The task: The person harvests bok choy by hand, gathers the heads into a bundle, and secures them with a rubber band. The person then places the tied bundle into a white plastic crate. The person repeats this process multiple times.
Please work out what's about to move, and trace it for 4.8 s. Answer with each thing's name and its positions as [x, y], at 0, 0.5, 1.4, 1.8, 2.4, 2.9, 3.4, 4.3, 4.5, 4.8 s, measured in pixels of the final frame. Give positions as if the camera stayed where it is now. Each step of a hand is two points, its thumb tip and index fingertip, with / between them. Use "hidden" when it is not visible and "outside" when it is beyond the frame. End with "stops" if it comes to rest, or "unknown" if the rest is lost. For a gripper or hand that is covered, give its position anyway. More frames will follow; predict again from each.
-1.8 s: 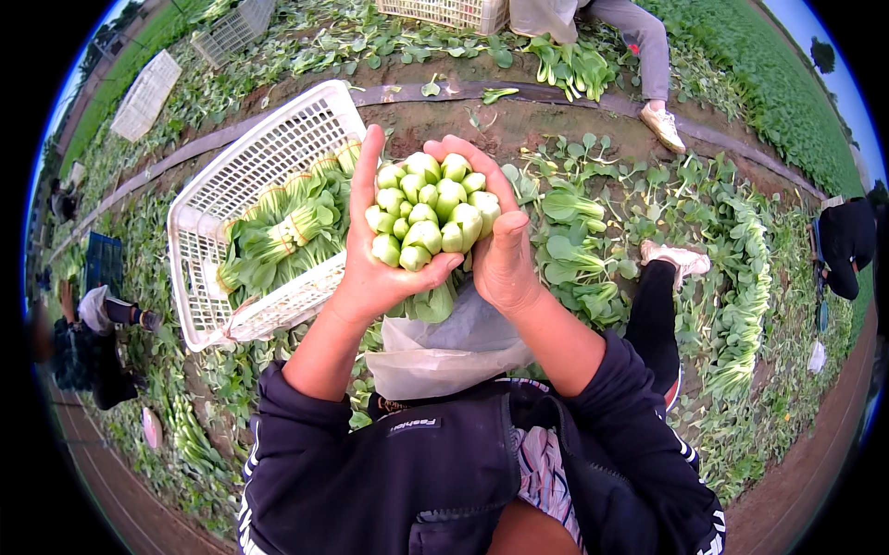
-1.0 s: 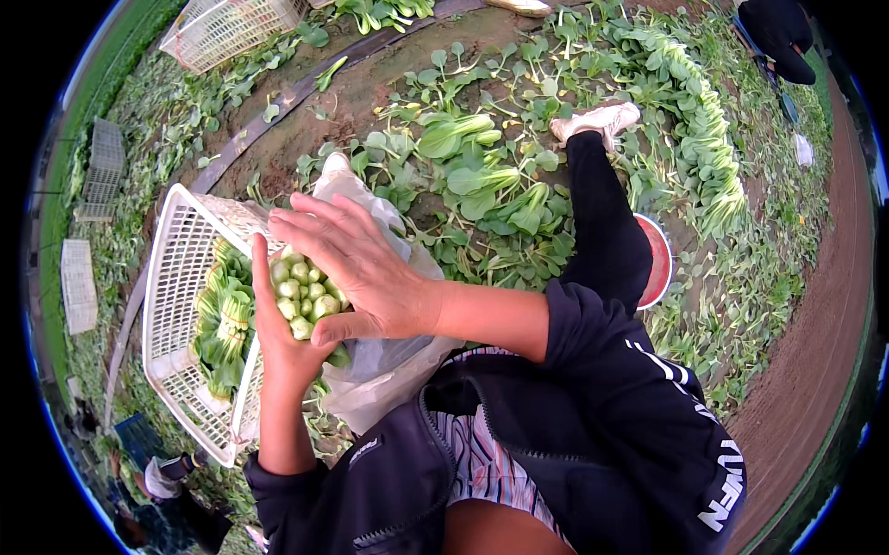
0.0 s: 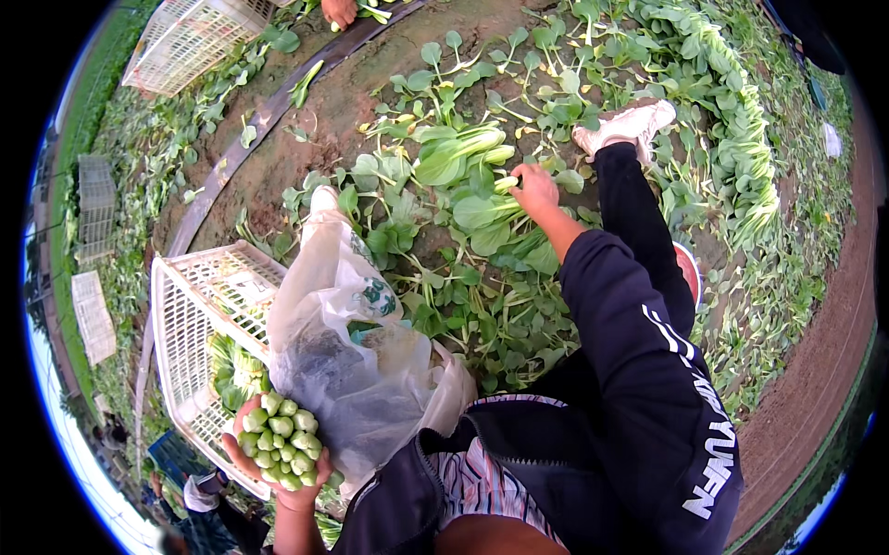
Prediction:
large bundle of bok choy: [281, 440] [293, 427] [295, 424] [297, 439] [292, 432] [291, 425] [288, 435] [291, 439] [322, 439] [328, 443]
single bok choy head: [489, 196] [490, 224] [321, 454] hidden hidden hidden hidden hidden hidden hidden
single bok choy head: hidden hidden [478, 284] [478, 160] [481, 203] [443, 269] [379, 518] [325, 497] hidden hidden
left hand: [329, 454]/[217, 433] [349, 447]/[232, 389] [338, 461]/[253, 369] [350, 460]/[242, 434] [342, 449]/[239, 425] [336, 449]/[240, 386] [331, 461]/[234, 386] [323, 475]/[271, 372] [349, 457]/[273, 425] [361, 447]/[265, 429]
right hand: [510, 190]/[513, 175] [558, 192]/[542, 172] [333, 462]/[333, 441] [494, 167]/[497, 159] [509, 208]/[508, 189] [499, 295]/[498, 237] [380, 459]/[364, 424] [331, 444]/[330, 408] [377, 427]/[365, 417] [316, 406]/[299, 383]

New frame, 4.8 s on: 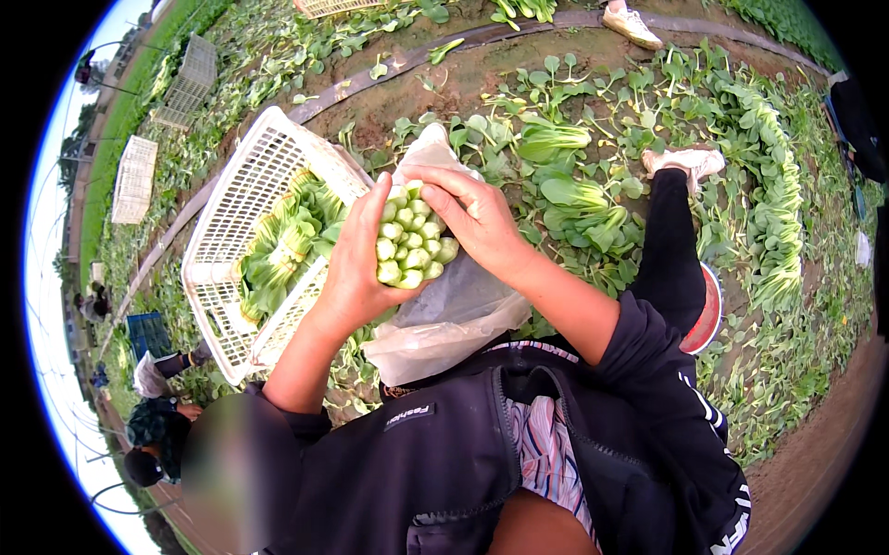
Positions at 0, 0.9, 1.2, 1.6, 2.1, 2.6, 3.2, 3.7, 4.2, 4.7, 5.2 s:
large bundle of bok choy: [413, 239] [372, 248] [346, 266] [384, 230] [379, 235] [359, 246] [380, 231] [376, 232] stops
small bunch of bok choy: [553, 140] [549, 139] [549, 150] [573, 174] [577, 198] [560, 186] [632, 197] [610, 226] [631, 204] [600, 218] [625, 199]
left hand: [428, 274]/[385, 175] [401, 297]/[325, 199] [369, 284]/[302, 221] [413, 274]/[333, 183] [409, 279]/[326, 185] [392, 288]/[307, 205] [408, 273]/[330, 182] [406, 273]/[327, 183] stops
right hand: [434, 188]/[421, 176] [558, 156]/[565, 124] [573, 166]/[565, 138] [596, 199]/[590, 154] [611, 207]/[608, 204] [577, 168]/[595, 174] [657, 168]/[651, 165] [609, 196]/[613, 201] [641, 173]/[642, 175] [598, 203]/[601, 194] [619, 182]/[622, 175]

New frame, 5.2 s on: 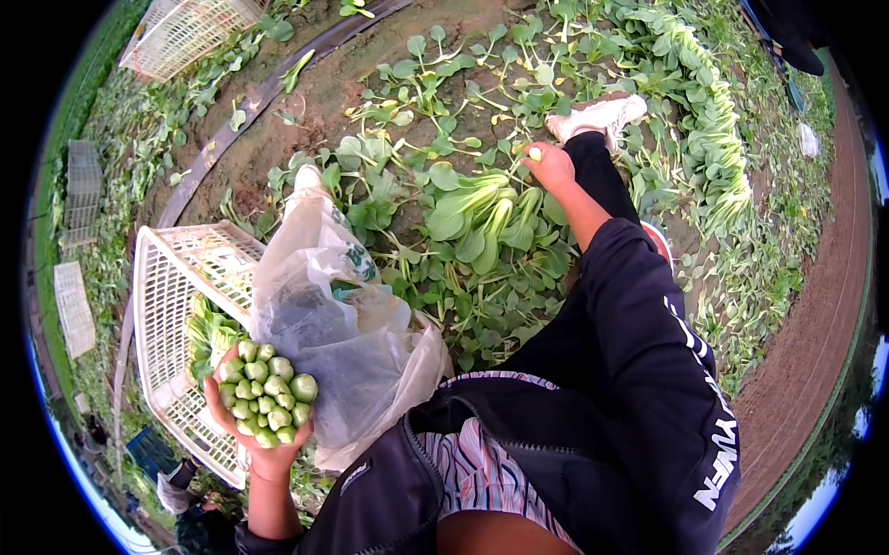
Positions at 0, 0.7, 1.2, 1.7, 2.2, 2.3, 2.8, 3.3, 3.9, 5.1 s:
large bundle of bok choy: [265, 394] [269, 391] [309, 374] [303, 375] [291, 379] [286, 379] [242, 469] [222, 430] [317, 394] [319, 404]
small bunch of bok choy: [535, 178] [496, 143] [289, 343] [281, 330] [315, 342] [303, 344] [221, 442] hidden hidden hidden
left hand: [313, 416]/[199, 374] [316, 414]/[203, 367] [347, 383]/[235, 335] [339, 395]/[238, 330] [327, 394]/[220, 355] [325, 395]/[212, 359] [308, 466]/[194, 456] [272, 437]/[171, 394] [347, 402]/[253, 359] [345, 392]/[271, 354]
right hand: [523, 162]/[525, 152] [506, 143]/[503, 124] [270, 349]/[232, 312] [252, 331]/[229, 299] [303, 342]/[283, 333] [291, 344]/[270, 336] [229, 488]/[191, 419] [262, 477]/[193, 374] [342, 363]/[281, 289] [291, 437]/[256, 331]

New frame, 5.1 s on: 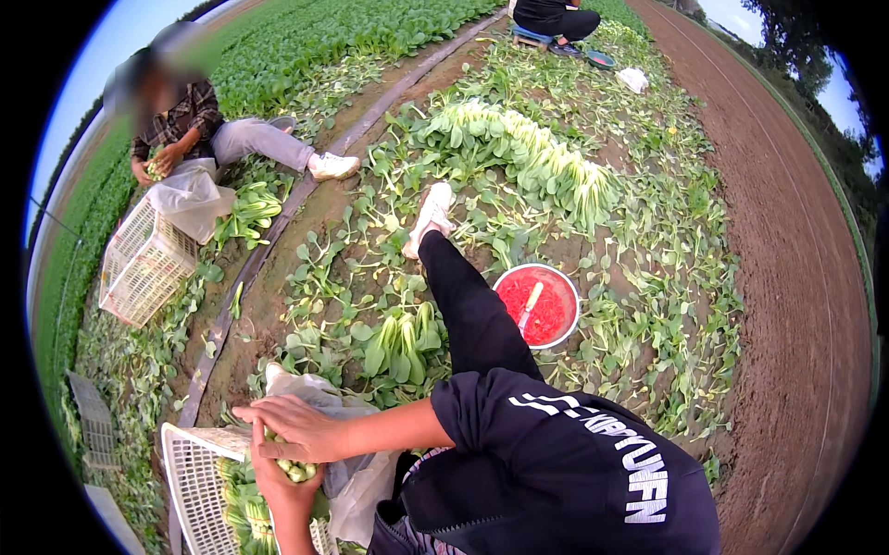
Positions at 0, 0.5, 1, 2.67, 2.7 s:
large bundle of bok choy: [292, 458] [278, 458] [268, 442] [312, 363] [313, 364]
left hand: [318, 463]/[252, 420] [313, 468]/[241, 422] [295, 466]/[221, 417] [343, 394]/[280, 318] [344, 396]/[280, 320]
right hand: [266, 462]/[244, 415] [251, 450]/[239, 411] [517, 290]/[517, 291] [287, 310]/[277, 302] [287, 310]/[277, 301]

